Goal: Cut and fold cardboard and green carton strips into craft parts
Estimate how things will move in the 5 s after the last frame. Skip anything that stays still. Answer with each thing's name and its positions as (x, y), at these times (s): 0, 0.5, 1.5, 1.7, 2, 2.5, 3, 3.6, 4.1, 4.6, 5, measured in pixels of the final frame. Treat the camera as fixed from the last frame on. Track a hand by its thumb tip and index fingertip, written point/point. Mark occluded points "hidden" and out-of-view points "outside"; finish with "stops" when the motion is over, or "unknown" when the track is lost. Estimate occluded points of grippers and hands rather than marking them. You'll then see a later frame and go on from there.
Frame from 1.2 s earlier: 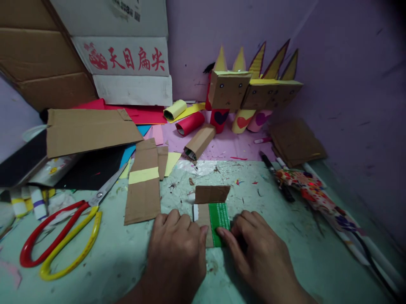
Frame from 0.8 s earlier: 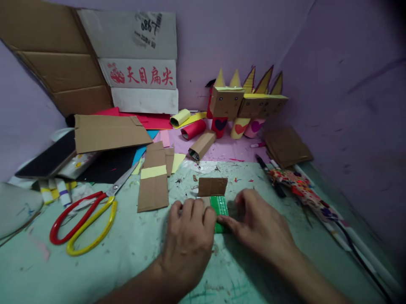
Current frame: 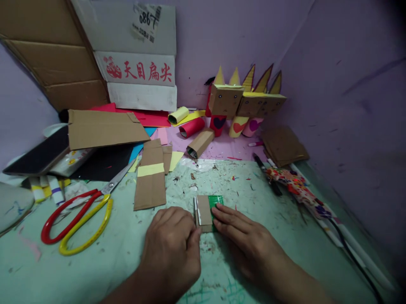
green and brown carton strip: (208, 213) (215, 208) (215, 225) (213, 231) (215, 237) (217, 238) (216, 240) (213, 244) (211, 224) (207, 215) (215, 217)
left hand: (194, 225)/(197, 236) (202, 218)/(199, 205) (198, 198)/(197, 183) (205, 199)/(210, 192) (198, 201)/(200, 204) (192, 214)/(201, 216) (196, 224)/(205, 219) (200, 216)/(206, 216) (195, 237)/(214, 233) (196, 219)/(194, 230) (200, 222)/(201, 199)
right hand: (230, 237)/(209, 226) (230, 207)/(236, 176) (216, 187)/(220, 187) (214, 197)/(214, 192) (221, 202)/(216, 202) (220, 209)/(214, 213) (226, 216)/(211, 210) (217, 229)/(212, 225) (230, 245)/(217, 241) (216, 217)/(212, 191) (218, 218)/(221, 208)

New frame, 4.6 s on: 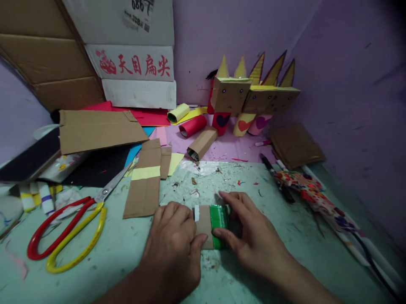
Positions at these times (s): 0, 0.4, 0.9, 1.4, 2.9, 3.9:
green and brown carton strip: (210, 226) (218, 230) (230, 257) (234, 228) (214, 235) (209, 219)
left hand: (197, 232)/(195, 245) (201, 235)/(202, 208) (209, 262)/(224, 276) (214, 241)/(211, 232) (206, 256)/(195, 273) (204, 219)/(191, 242)
right hand: (219, 228)/(215, 198) (222, 232)/(225, 221) (217, 280)/(209, 256) (236, 246)/(224, 243) (225, 238)/(215, 229) (223, 232)/(216, 235)

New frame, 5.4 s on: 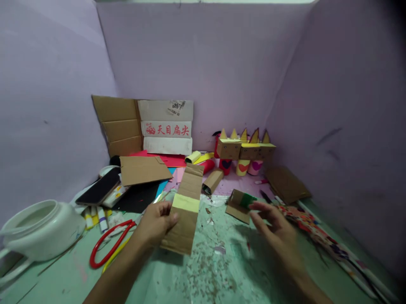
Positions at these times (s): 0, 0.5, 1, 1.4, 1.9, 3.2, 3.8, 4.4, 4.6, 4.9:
green and brown carton strip: (240, 205) (240, 205) (240, 205) (240, 205) (240, 205) (241, 205) (248, 201) (236, 204) (228, 232) (231, 268)
cardboard strip with yellow band: (185, 204) (241, 278) outside outside (220, 261) (188, 219) (177, 187) (178, 183) stops
left hand: (183, 216)/(184, 212) (244, 295)/(234, 292) (235, 245)/(221, 258) (217, 223)/(211, 240) (215, 222)/(210, 229) (179, 200)/(174, 200) (166, 196)/(165, 192) (211, 226)/(210, 197) (204, 231)/(213, 204) (215, 275)/(231, 279)
right hand: (250, 211)/(250, 205) (242, 221)/(235, 222) (232, 237)/(224, 245) (228, 231)/(214, 247) (229, 226)/(223, 221) (250, 204)/(230, 191) (249, 197)/(243, 191) (238, 207)/(239, 194) (232, 240)/(227, 220) (254, 293)/(234, 277)

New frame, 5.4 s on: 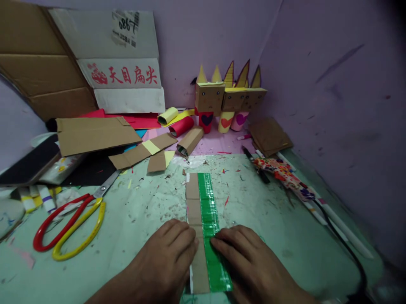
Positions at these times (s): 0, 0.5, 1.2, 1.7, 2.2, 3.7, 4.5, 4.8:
green and brown carton strip: (204, 230) (202, 214) (201, 201) (198, 198) (199, 196) (200, 215) (205, 205) (200, 197)
left hand: (187, 257)/(203, 246) (193, 238)/(197, 243) (193, 217)/(189, 233) (192, 214)/(188, 227) (223, 260)/(212, 217) (193, 265)/(203, 225) (183, 230)/(187, 200) (192, 200)/(204, 196)
right hand: (234, 273)/(210, 247) (223, 241)/(213, 238) (210, 218)/(219, 218) (208, 212)/(218, 222) (212, 179)/(211, 178) (216, 229)/(200, 230) (201, 221)/(207, 202) (188, 210)/(200, 194)

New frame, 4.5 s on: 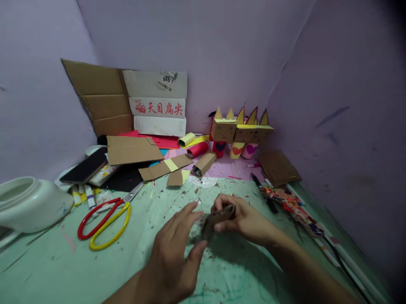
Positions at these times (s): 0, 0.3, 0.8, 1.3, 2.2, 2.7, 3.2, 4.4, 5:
green and brown carton strip: (218, 220) (213, 212) (209, 215) (211, 201) (203, 209) (202, 220) (201, 222) (198, 194) (200, 198)
left hand: (197, 239)/(203, 213) (207, 213)/(216, 213) (203, 212)/(205, 225) (205, 209)/(197, 225) (191, 222)/(204, 191) (191, 205)/(195, 188) (188, 206)/(193, 205) (187, 199)/(187, 199) (183, 200)/(188, 177)
right hand: (213, 234)/(219, 218) (203, 222)/(213, 211) (210, 214)/(206, 213) (211, 209)/(208, 203) (215, 222)/(210, 184) (219, 241)/(213, 220) (217, 253)/(209, 241) (226, 209)/(221, 197) (211, 217)/(206, 218)

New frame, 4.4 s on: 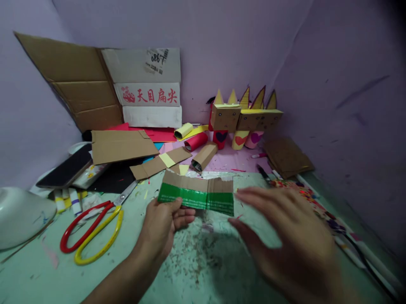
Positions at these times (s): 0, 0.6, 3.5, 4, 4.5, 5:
green and brown carton strip: (198, 193) (200, 197) (209, 240) (210, 249) (211, 246) (209, 238)
left hand: (185, 199)/(185, 200) (180, 201)/(185, 173) (203, 256)/(212, 269) (187, 283)/(206, 287) (196, 269)/(206, 278) (197, 273)/(205, 266)
right hand: (232, 213)/(226, 198) (213, 218)/(208, 220) unknown

